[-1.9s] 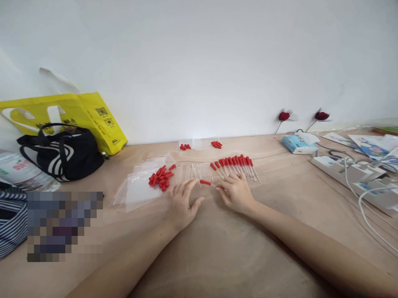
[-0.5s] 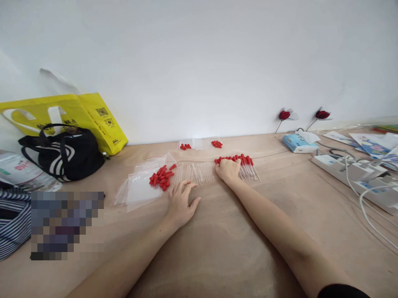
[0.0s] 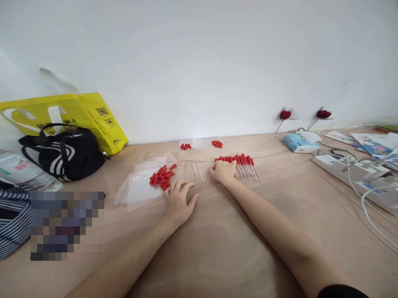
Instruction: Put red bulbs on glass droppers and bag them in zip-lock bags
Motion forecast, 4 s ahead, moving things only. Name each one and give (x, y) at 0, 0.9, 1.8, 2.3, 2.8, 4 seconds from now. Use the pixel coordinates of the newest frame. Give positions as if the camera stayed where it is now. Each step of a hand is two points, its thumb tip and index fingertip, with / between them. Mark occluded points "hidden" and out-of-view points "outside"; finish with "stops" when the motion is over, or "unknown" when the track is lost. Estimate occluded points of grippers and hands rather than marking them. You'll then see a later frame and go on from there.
red rubber bulb: hidden (181, 163) (205, 201) (203, 200) (203, 204) (204, 204)
clear glass dropper tube: hidden (218, 184) (217, 200) (214, 200) (215, 205) (212, 204)
left hand: (194, 193)/(194, 187) (182, 165)/(184, 159) (205, 203)/(208, 202) (204, 202)/(208, 200) (206, 205)/(208, 207) (205, 205)/(207, 207)
right hand: (214, 167)/(216, 171) (224, 188)/(220, 188) (223, 201)/(221, 202) (221, 202)/(219, 205) (222, 205)/(218, 208) (215, 207)/(213, 207)

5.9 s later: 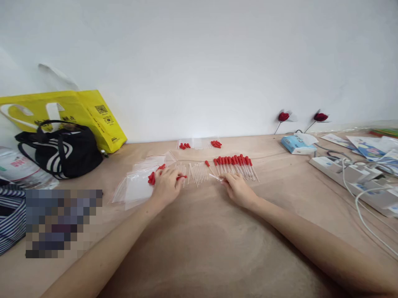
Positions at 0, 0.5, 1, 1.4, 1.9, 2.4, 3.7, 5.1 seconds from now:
red rubber bulb: (182, 175) (202, 200) (200, 199) (200, 200) (203, 206) (202, 205) (213, 168) hidden
clear glass dropper tube: (216, 177) (213, 199) (212, 200) (210, 201) (212, 204) (211, 205) (220, 175) hidden
left hand: (182, 178)/(183, 180) (201, 203)/(205, 200) (200, 201)/(203, 202) (202, 200)/(204, 201) (204, 206)/(207, 210) (205, 207)/(207, 209) (209, 213)/(211, 192) (165, 170)/(162, 169)
right hand: (224, 182)/(219, 180) (223, 203)/(219, 205) (221, 205)/(217, 206) (219, 209)/(215, 208) (226, 203)/(217, 206) (221, 206)/(216, 208) (224, 178)/(222, 181) (207, 171)/(207, 172)

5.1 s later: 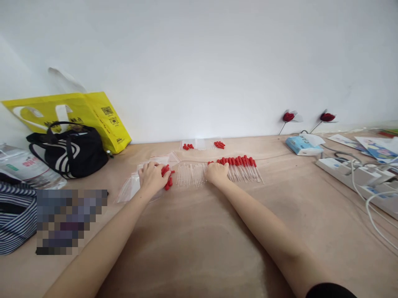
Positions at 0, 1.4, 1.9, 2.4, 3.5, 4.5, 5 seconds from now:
red rubber bulb: hidden (205, 200) (204, 198) (206, 204) (214, 173) hidden hidden
clear glass dropper tube: hidden (219, 198) (217, 199) (217, 204) (221, 180) hidden hidden
left hand: (169, 170)/(166, 169) (206, 200)/(209, 199) (207, 200)/(208, 198) (209, 205)/(210, 207) (201, 198)/(198, 186) (199, 196)/(197, 198) (173, 171)/(170, 171)
right hand: (211, 172)/(210, 172) (226, 201)/(224, 202) (224, 203)/(221, 204) (226, 205)/(222, 208) (224, 183)/(223, 186) (206, 169)/(209, 172) (205, 171)/(206, 173)

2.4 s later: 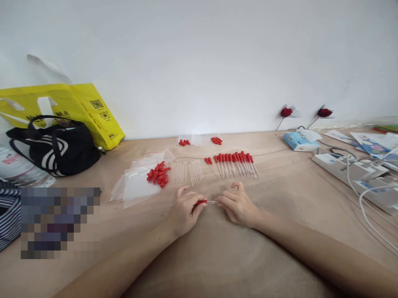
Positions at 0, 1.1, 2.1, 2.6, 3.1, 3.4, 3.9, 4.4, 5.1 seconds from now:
red rubber bulb: (201, 202) (210, 170) hidden hidden (212, 160) stops
clear glass dropper tube: (213, 202) (217, 177) hidden hidden (217, 169) stops
clear glass dropper tube: hidden hidden hidden hidden (215, 174) (219, 184) (214, 194) (211, 195) (210, 198)
left hand: (205, 203)/(206, 204) (197, 196)/(194, 183) (195, 194)/(193, 195) (167, 168)/(165, 168) (168, 167)/(168, 170) (170, 164)/(169, 166) (202, 200)/(205, 197) stops
right hand: (222, 202)/(218, 205) (220, 180)/(220, 183) (203, 166)/(205, 169) (201, 168)/(203, 170) (220, 178)/(218, 179) (229, 189)/(222, 188) (223, 198)/(217, 197) (221, 200)/(214, 198) (220, 205)/(211, 202)

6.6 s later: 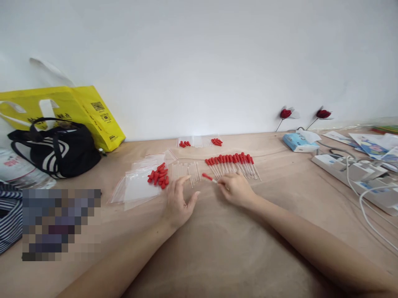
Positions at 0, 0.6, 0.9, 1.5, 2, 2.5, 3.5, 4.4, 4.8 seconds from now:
red rubber bulb: (207, 176) (217, 159) stops
clear glass dropper tube: (216, 182) hidden hidden hidden (218, 170) stops
clear glass dropper tube: hidden hidden hidden hidden (211, 188) (219, 196) (214, 196) (213, 203) (213, 203)
left hand: (196, 192)/(192, 178) (197, 197)/(198, 193) (198, 197)/(198, 195) (162, 175)/(158, 175) (158, 172)/(156, 173) (202, 199)/(204, 198) (203, 199)/(204, 198) (207, 205)/(209, 208) (207, 204)/(209, 207)
right hand: (221, 185)/(219, 187) (219, 166)/(220, 165) (210, 166)/(211, 167) (202, 171)/(202, 173) (217, 191)/(220, 193) (224, 202)/(225, 198) (221, 199)/(216, 199) (221, 203)/(215, 206) (217, 203)/(213, 205)

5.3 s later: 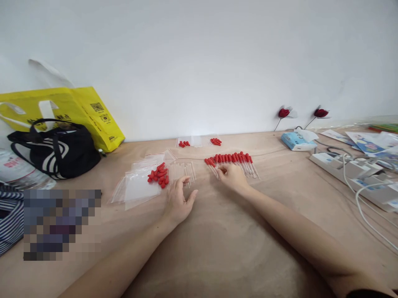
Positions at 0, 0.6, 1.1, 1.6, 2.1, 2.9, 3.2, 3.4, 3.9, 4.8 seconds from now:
red rubber bulb: hidden hidden hidden hidden hidden hidden hidden (197, 190) (206, 199) (200, 197)
clear glass dropper tube: hidden hidden hidden hidden (205, 174) (215, 190) (215, 191) (215, 191) (214, 194) (211, 198)
left hand: (194, 191)/(190, 178) (196, 194)/(195, 184) (180, 179)/(177, 175) (170, 180)/(165, 181) (167, 177)/(164, 180) (169, 181)/(165, 184) (167, 179)/(164, 182) (193, 190)/(192, 192) (206, 199)/(209, 199) (203, 197)/(205, 198)
right hand: (219, 171)/(217, 175) (218, 164)/(218, 164) (202, 168)/(204, 170) (195, 171)/(198, 173) (213, 178)/(215, 177) (224, 191)/(224, 192) (222, 193)/(224, 193) (223, 193)/(224, 194) (218, 197)/(215, 193) (218, 199)/(214, 201)

